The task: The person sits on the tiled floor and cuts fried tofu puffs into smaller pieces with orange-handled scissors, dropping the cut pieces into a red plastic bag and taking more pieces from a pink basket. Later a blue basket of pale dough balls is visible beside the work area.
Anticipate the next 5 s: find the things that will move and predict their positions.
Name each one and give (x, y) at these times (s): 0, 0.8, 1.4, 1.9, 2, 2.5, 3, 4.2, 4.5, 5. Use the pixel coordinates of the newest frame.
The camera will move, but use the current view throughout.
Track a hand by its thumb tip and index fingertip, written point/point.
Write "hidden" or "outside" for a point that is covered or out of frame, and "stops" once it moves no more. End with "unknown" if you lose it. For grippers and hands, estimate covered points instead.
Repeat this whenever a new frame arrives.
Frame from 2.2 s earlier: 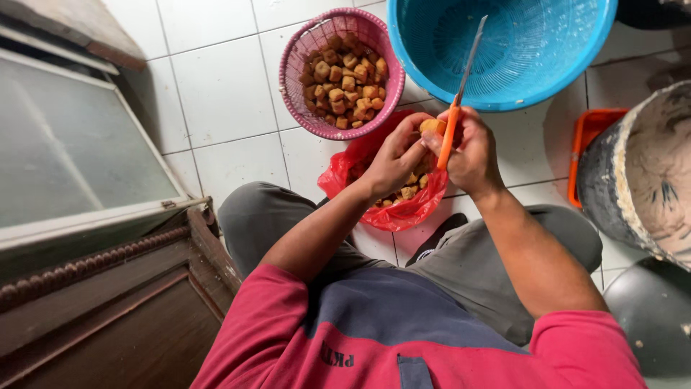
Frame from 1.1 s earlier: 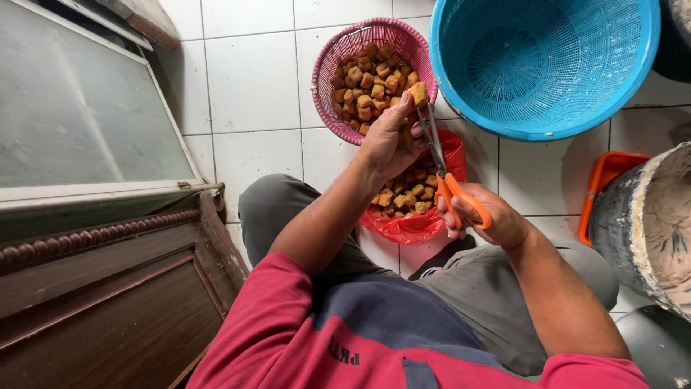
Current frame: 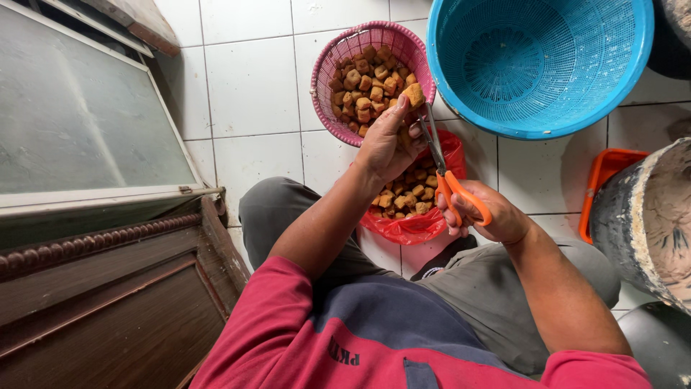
orange-handled scissors: (443, 172) (463, 154) (496, 145) (448, 178) (443, 178) (442, 176) (445, 180) (546, 137) (527, 142) (516, 129)
small handful of fried tofu puffs: (412, 99) (390, 106) (452, 161) (416, 98) (410, 96) (413, 97) (410, 98) hidden hidden hidden
left hand: (403, 99)/(419, 107) (382, 90)/(392, 86) (445, 178)/(454, 108) (401, 103)/(414, 101) (396, 96)/(410, 94) (400, 98)/(414, 94) (397, 101)/(415, 100) (424, 168)/(412, 161) (398, 210)/(416, 183) (411, 183)/(404, 180)
right hand: (459, 193)/(441, 203) (464, 182)/(453, 188) (455, 173)/(468, 164) (458, 211)/(440, 209) (453, 206)/(440, 211) (455, 205)/(442, 211) (456, 212)/(444, 212) (526, 167)/(517, 168) (506, 170)/(503, 170) (494, 157)/(491, 159)

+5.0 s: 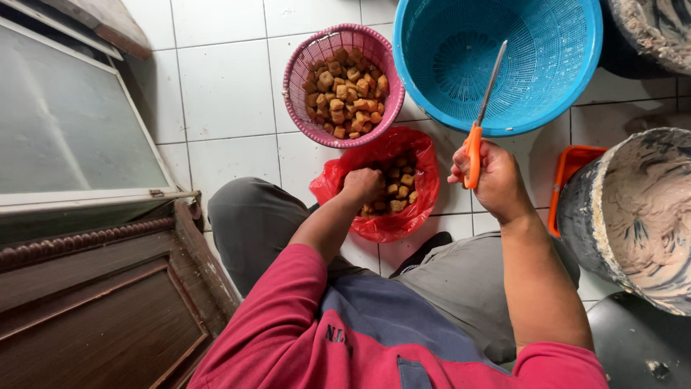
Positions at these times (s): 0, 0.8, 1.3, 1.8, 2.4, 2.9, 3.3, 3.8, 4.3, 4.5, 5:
orange-handled scissors: (477, 125) (442, 140) (468, 129) (410, 173) (403, 176) (402, 175) (406, 168) (434, 142) (456, 131) (472, 125) (464, 133)
handful of fried tofu puffs: hidden (404, 166) (398, 165) (375, 129) (369, 124) (370, 127) (382, 140) (361, 111) (418, 165) (416, 158) (400, 140)
left hand: (387, 182)/(380, 180) (408, 166)/(428, 145) (405, 158)/(421, 153) (358, 103)/(373, 112) (352, 101)/(368, 106) (357, 107)/(372, 109) (379, 129)/(391, 123) (337, 78)/(364, 88) (414, 144)/(435, 143) (422, 154)/(436, 149) (397, 127)/(406, 132)
right hand: (458, 153)/(456, 155) (414, 171)/(425, 163) (437, 169)/(442, 156) (422, 201)/(410, 205) (416, 201)/(406, 208) (415, 203)/(406, 208) (416, 197)/(405, 201) (417, 174)/(420, 177) (426, 165)/(435, 155) (440, 159)/(446, 149) (451, 176)/(439, 161)

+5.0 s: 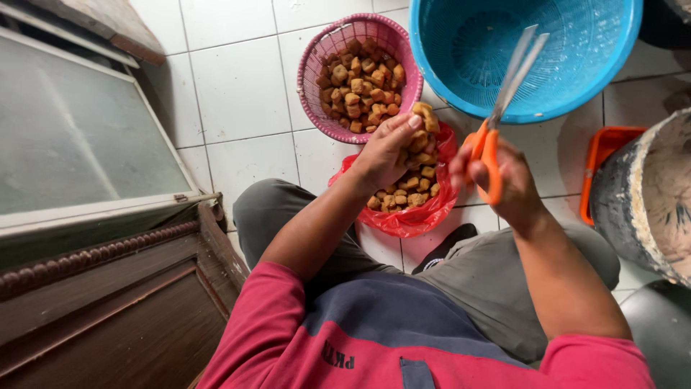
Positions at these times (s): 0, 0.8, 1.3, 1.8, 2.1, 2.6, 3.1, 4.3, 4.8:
orange-handled scissors: (491, 123) (442, 172) (446, 164) (474, 127) (479, 122) (504, 133) (454, 168) (434, 167) (436, 168)
handful of fried tofu puffs: (420, 133) (398, 117) (417, 136) (375, 106) (422, 149) (415, 155) (396, 115) (390, 109) (392, 110)
left hand: (416, 119)/(427, 124) (392, 102)/(407, 100) (419, 126)/(431, 129) (358, 70)/(381, 73) (417, 118)/(437, 117) (415, 126)/(430, 131) (393, 98)/(404, 96) (382, 92)/(396, 84) (391, 99)/(404, 83)
right hand: (479, 170)/(463, 153) (458, 203)/(447, 206) (456, 196)/(446, 197) (453, 165)/(458, 163) (443, 161)/(455, 145) (464, 163)/(482, 136) (455, 205)/(444, 194) (454, 197)/(436, 201) (458, 198)/(438, 201)

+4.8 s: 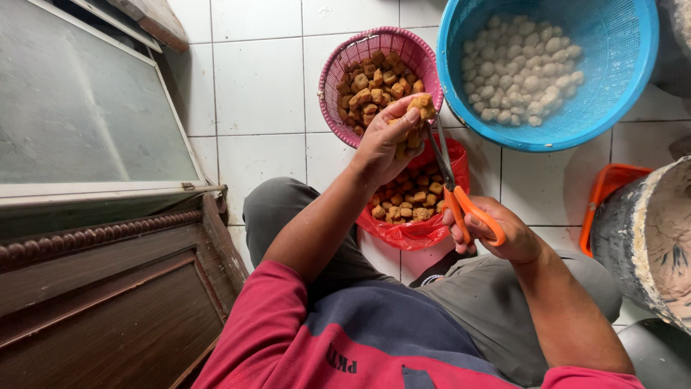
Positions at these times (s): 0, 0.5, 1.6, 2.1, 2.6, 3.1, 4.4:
orange-handled scissors: (450, 186) (453, 176) (521, 143) (505, 140) (441, 179) (444, 180) (482, 154)
handful of fried tofu puffs: (415, 124) (424, 136) (429, 164) (440, 150) (403, 113) (409, 117) hidden
left hand: (416, 113)/(429, 100) (427, 128)/(438, 116) (438, 142)/(452, 135) (448, 143)/(456, 135) (396, 92)/(411, 88) (406, 101)/(414, 94) (398, 110)/(403, 95)
right hand: (471, 218)/(448, 218) (454, 209)/(448, 213) (476, 170)/(491, 161) (477, 172)/(480, 154) (460, 208)/(439, 213) (466, 209)/(441, 215) (462, 191)/(462, 186)

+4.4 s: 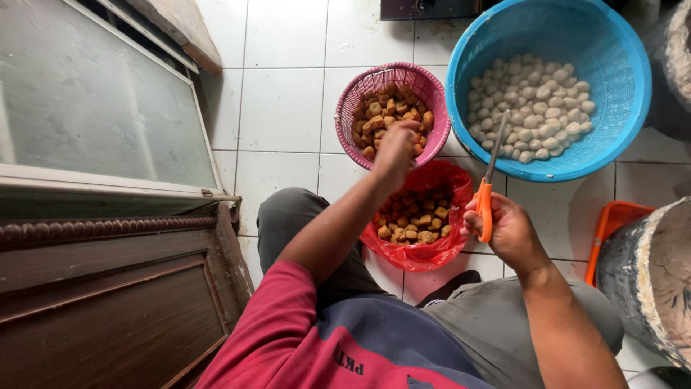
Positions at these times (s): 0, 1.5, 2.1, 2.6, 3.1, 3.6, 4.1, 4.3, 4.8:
orange-handled scissors: (487, 182) (451, 202) (452, 204) (462, 193) (486, 187) (527, 173) (454, 206) (452, 206) (458, 207)
handful of fried tofu puffs: hidden (417, 140) (423, 148) (430, 151) (443, 193) (469, 186) (426, 132) (430, 132) (439, 146)
left hand: (410, 138)/(416, 125) (417, 127)/(429, 118) (425, 136)/(436, 125) (431, 142)/(436, 136) (433, 149)/(457, 139) (460, 183)/(472, 178) (415, 127)/(428, 124) (419, 134)/(428, 120) (431, 147)/(444, 132)
right hand: (467, 215)/(467, 211) (465, 231)/(448, 235) (468, 234)/(449, 237) (463, 224)/(456, 228) (447, 214)/(470, 192) (478, 192)/(491, 186) (463, 236)/(450, 239) (461, 236)/(448, 238) (472, 240)/(453, 240)

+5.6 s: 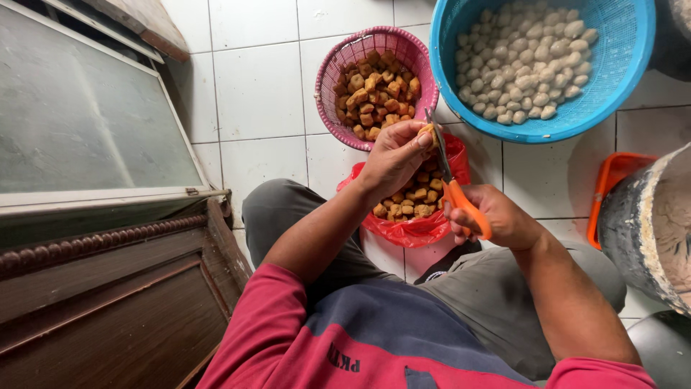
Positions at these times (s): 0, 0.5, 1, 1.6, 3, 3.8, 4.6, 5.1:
orange-handled scissors: (449, 180) (673, 130) (647, 134) (600, 119) (510, 132) (545, 128) (453, 167) (477, 154)
handful of fried tofu puffs: hidden hidden hidden hidden (420, 164) (424, 183) (412, 132) (418, 140)
left hand: (425, 139)/(435, 132) (421, 122)/(414, 106) (422, 207)/(444, 185) (419, 192)/(425, 188) (428, 138)/(437, 155) (433, 159)/(432, 171) (400, 106)/(424, 113) (410, 118)/(434, 120)
right hand: (452, 213)/(447, 218) (635, 161)/(615, 173) (609, 159)/(591, 163) (566, 146)/(555, 152) (468, 170)/(476, 154) (491, 160)/(503, 142) (467, 208)/(441, 202) (452, 193)/(452, 182)

